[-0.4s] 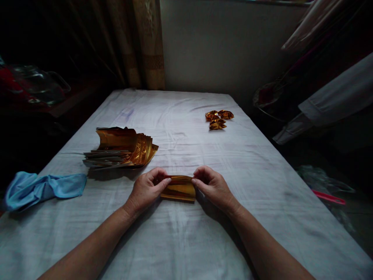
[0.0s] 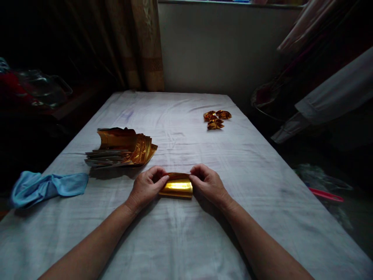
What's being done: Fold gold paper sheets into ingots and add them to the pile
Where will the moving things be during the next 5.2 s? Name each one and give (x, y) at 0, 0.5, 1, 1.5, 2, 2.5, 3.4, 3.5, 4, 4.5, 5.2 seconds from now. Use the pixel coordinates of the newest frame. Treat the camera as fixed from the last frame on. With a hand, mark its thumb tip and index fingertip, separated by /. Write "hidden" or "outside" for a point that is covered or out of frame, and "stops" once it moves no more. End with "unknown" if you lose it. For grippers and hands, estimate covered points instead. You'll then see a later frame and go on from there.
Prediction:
left hand: (167, 176)/(165, 177) (165, 176)/(168, 168) (172, 180)/(173, 181) (176, 186)/(175, 182) (177, 188)/(174, 182) (176, 191)/(174, 181) (176, 191)/(175, 180) (175, 191)/(175, 179) (181, 196)/(189, 193) (157, 196)/(172, 196) (161, 197)/(170, 191)
right hand: (191, 176)/(191, 175) (189, 174)/(188, 172) (189, 172)/(188, 169) (191, 170)/(187, 168) (185, 186)/(186, 190) (188, 187)/(193, 189) (178, 202)/(180, 176) (182, 204)/(184, 176) unknown

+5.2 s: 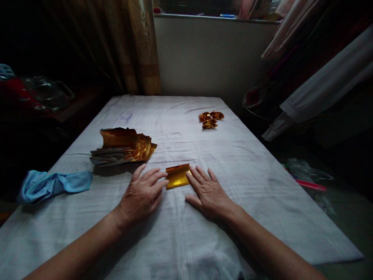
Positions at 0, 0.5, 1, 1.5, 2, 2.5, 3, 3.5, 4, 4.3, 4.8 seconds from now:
left hand: (162, 189)/(170, 183) (172, 184)/(176, 171) (171, 184)/(174, 168) (171, 184)/(174, 168) (171, 185)/(176, 170) (175, 187)/(175, 185) (173, 183)/(173, 183) (168, 176)/(168, 180) (167, 176)/(167, 178) (171, 177)/(175, 176) (183, 195)/(183, 181)
right hand: (184, 196)/(185, 173) (183, 197)/(185, 173) (175, 207)/(174, 177) (176, 213)/(174, 183) (195, 200)/(191, 182) (189, 183)/(185, 181) (190, 179)/(188, 180) (191, 173)/(191, 177) stops

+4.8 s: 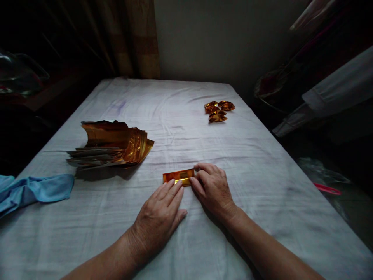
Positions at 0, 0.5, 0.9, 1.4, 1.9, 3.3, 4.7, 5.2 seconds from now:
left hand: (184, 208)/(184, 189) (189, 216)/(186, 190) (190, 217)/(187, 189) (190, 219)/(186, 188) (190, 216)/(187, 189) (187, 213)/(184, 188) (167, 212)/(166, 192) (191, 209)/(190, 186)
right hand: (193, 176)/(194, 182) (193, 176)/(195, 181) (192, 175)/(195, 181) (194, 176)/(193, 176) (191, 179)/(192, 180) (187, 194)/(186, 176) (183, 209)/(181, 184) (190, 205)/(187, 182)

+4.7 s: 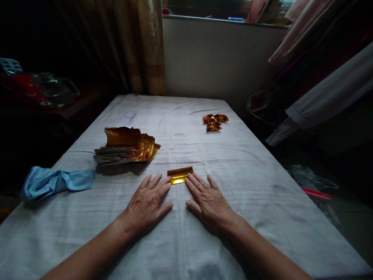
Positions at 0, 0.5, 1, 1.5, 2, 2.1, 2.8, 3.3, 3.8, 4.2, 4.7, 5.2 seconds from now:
gold paper sheet with white back: (180, 175) (181, 174) (180, 175) (180, 175) (181, 178) (181, 178) (179, 180) (178, 186) (177, 186) (179, 181) stops
left hand: (171, 203)/(171, 187) (192, 199)/(191, 182) (172, 206)/(175, 187) (170, 181)/(168, 169) (170, 182)/(170, 180) (168, 181)/(170, 181) (170, 176)/(166, 176) (170, 179)/(168, 169) (167, 177)/(166, 166) (164, 177)/(168, 176) (169, 191)/(172, 192) (172, 193)/(171, 194)
right hand: (185, 201)/(183, 181) (191, 199)/(189, 179) (192, 199)/(189, 180) (194, 189)/(189, 179) (196, 179)/(193, 168) (196, 179)/(192, 172) (196, 177)/(193, 177) (193, 181)/(192, 169) (193, 182)/(189, 171) (198, 179)/(191, 175) (193, 192)/(191, 192) (194, 190)/(191, 192)

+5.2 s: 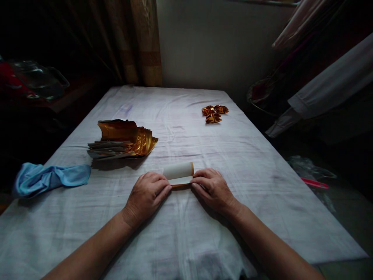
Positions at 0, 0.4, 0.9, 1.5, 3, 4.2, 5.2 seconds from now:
left hand: (170, 186)/(170, 188) (169, 180)/(165, 185) (172, 186)/(178, 183) (176, 192)/(181, 185) (177, 192)/(181, 185) (183, 197)/(186, 184) (159, 186)/(162, 185)
right hand: (193, 183)/(190, 185) (192, 176)/(193, 181) (191, 175)/(194, 181) (191, 175)/(195, 181) (182, 181)/(192, 177) (189, 176)/(190, 166) (190, 176)/(188, 164)

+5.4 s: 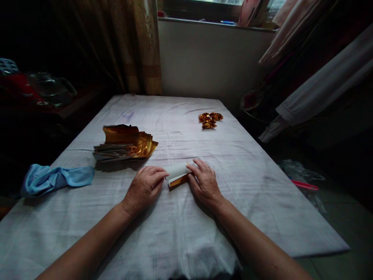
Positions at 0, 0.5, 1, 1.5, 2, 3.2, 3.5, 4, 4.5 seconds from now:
gold paper sheet with white back: (177, 176) (179, 177) (177, 167) (187, 164) (189, 164) (172, 188) (170, 189) (170, 188) (168, 184)
left hand: (162, 178)/(168, 176) (165, 186)/(173, 184) (163, 179)/(166, 167) (155, 177)/(165, 174) (158, 178)/(166, 173) (164, 206)/(170, 196) (161, 205)/(166, 197) (160, 196)/(163, 197) (159, 195)/(167, 188)
right hand: (190, 175)/(186, 167) (191, 188)/(187, 186) (186, 184)/(186, 173) (174, 176)/(175, 167) (190, 174)/(186, 176) (185, 194)/(179, 192) (181, 197)/(177, 195) (181, 192)/(179, 195) (179, 183)/(181, 190)

